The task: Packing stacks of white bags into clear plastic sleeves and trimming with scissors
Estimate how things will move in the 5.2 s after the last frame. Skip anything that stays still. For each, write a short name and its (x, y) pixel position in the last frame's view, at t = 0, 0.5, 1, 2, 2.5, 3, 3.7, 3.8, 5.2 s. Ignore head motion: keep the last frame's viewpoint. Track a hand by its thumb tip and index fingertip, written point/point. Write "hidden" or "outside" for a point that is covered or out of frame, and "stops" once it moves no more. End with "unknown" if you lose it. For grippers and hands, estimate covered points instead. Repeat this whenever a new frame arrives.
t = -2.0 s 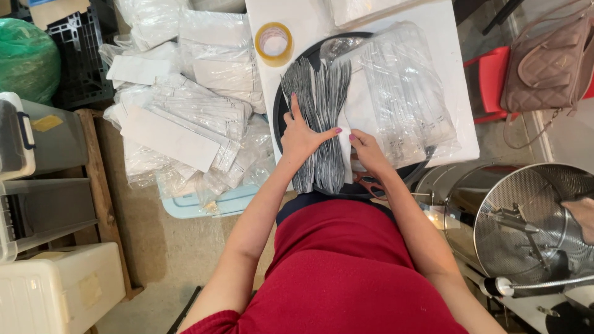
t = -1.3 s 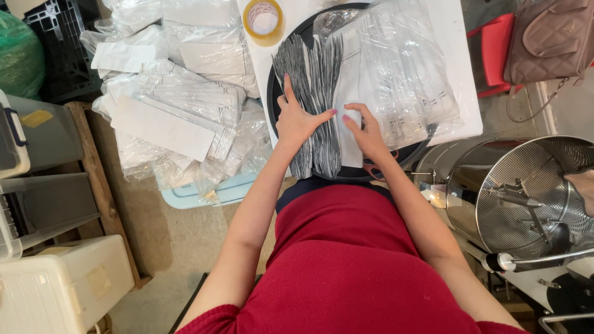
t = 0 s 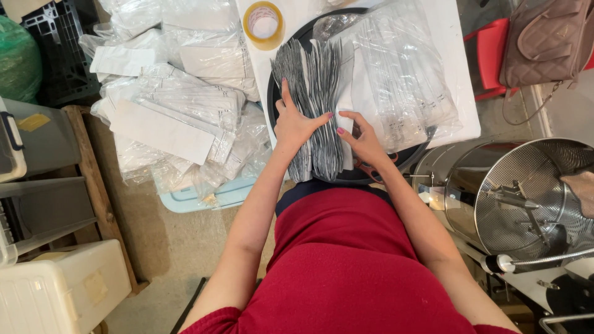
stack of white bags with grey edges: (314, 105) (312, 108) (306, 111) (307, 108) (308, 110) (304, 110) stops
left hand: (330, 111)/(280, 79) (327, 113)/(278, 80) (324, 114)/(277, 82) stops
right hand: (338, 129)/(341, 112) (338, 128)/(338, 114) (332, 127)/(334, 113) (337, 125)/(341, 118) (351, 125)/(348, 118) (359, 127)/(359, 110) (338, 136)/(347, 116) (347, 134)/(349, 115) (337, 140)/(345, 132)

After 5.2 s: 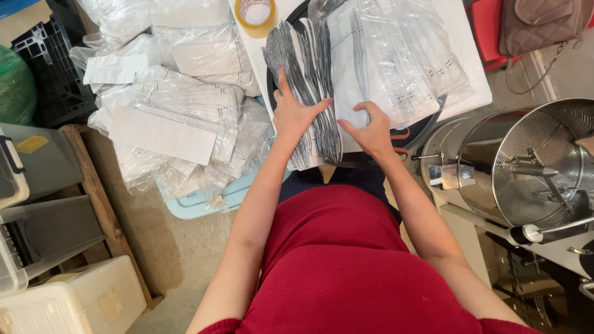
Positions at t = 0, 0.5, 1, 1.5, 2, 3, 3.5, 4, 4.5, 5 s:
right hand: (345, 118)/(354, 109) (339, 120)/(352, 109) (337, 119)/(336, 116) (350, 114)/(342, 118) (360, 112)/(349, 110) (333, 121)/(344, 105) (351, 113)/(346, 98) (334, 130)/(333, 116) (341, 127)/(335, 114) (342, 118)/(338, 112)

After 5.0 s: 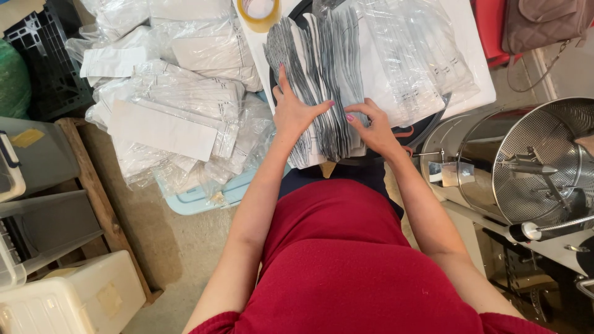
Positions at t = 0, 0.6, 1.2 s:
right hand: (347, 116)/(343, 109) (359, 109)/(349, 98) (352, 114)/(350, 107)

